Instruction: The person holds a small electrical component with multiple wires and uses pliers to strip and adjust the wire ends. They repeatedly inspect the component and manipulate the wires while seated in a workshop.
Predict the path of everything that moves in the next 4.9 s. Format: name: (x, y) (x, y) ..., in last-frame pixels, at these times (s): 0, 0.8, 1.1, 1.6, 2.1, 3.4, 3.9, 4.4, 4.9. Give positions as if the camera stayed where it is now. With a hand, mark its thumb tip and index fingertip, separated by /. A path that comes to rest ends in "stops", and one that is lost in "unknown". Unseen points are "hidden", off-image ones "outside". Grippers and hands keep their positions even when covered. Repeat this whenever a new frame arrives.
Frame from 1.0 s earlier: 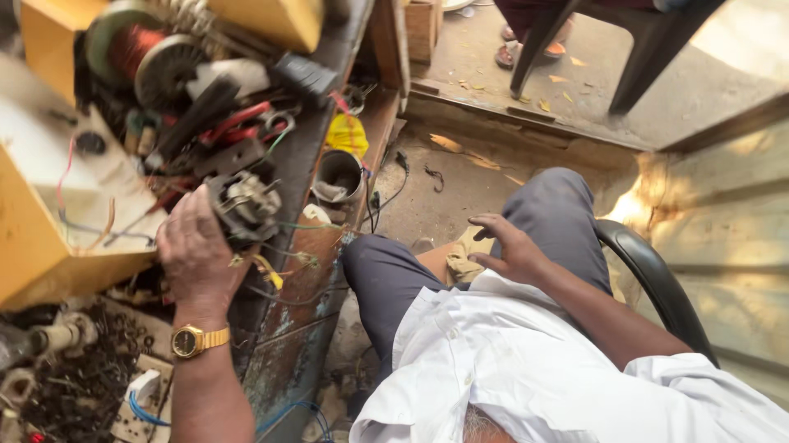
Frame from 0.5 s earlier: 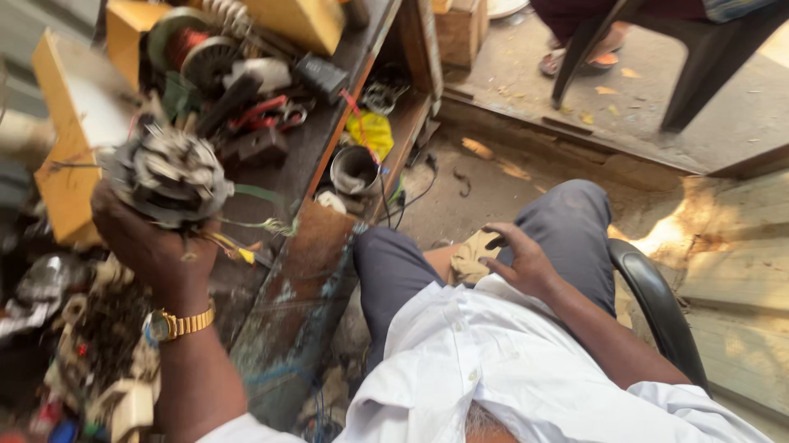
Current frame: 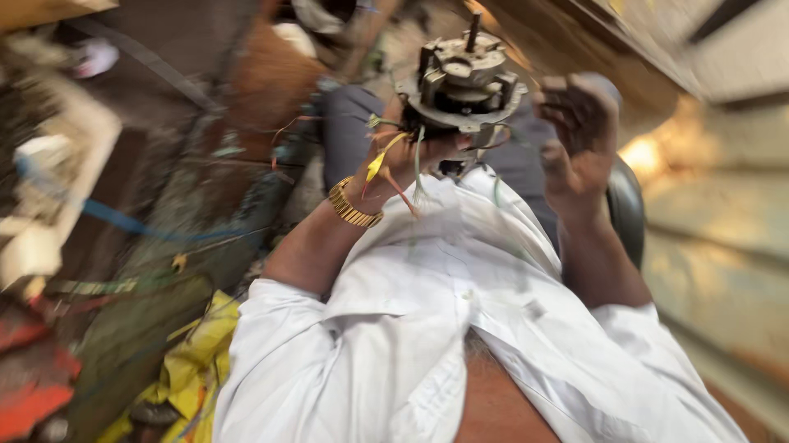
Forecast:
small electric motor with loose wires: (462, 89) (547, 119) (570, 109) (580, 107) (550, 128) (549, 127) (553, 135) (569, 128) (546, 129)
left hand: (463, 146)/(458, 84) (541, 167)/(546, 99) (554, 146)/(559, 107) (571, 135)/(569, 109) (547, 153)/(540, 123) (548, 151)/(542, 125) (546, 153)/(546, 131) (538, 156)/(544, 132) (522, 156)/(528, 132)
right hand: (537, 150)/(572, 88) (557, 147)/(610, 91) (600, 128)/(631, 94) (604, 113)/(615, 103) (569, 131)/(570, 130) (585, 124)/(580, 131) unknown

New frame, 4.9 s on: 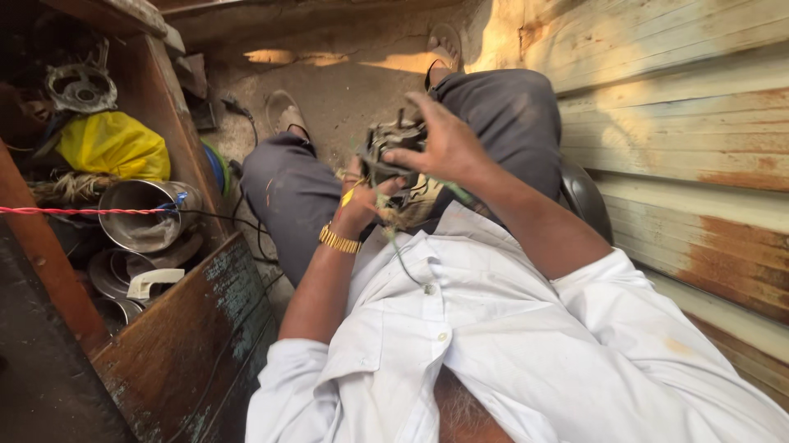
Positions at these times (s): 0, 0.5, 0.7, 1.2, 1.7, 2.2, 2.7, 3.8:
small electric motor with loose wires: (394, 150) (375, 161) (377, 157) (375, 151) stops
left hand: (400, 182)/(387, 156) (392, 187)/(372, 155) (391, 184)/(372, 153) (387, 179)/(369, 153) (385, 178)/(367, 151) (384, 177)/(365, 152) (382, 177)/(363, 153) (385, 174)/(365, 146)
right hand: (394, 157)/(412, 94) (371, 172)/(389, 110) (377, 166)/(389, 109) (372, 157)/(387, 105) (367, 159)/(383, 107) (370, 159)/(385, 103) (368, 158)/(385, 104) (371, 153)/(380, 108)

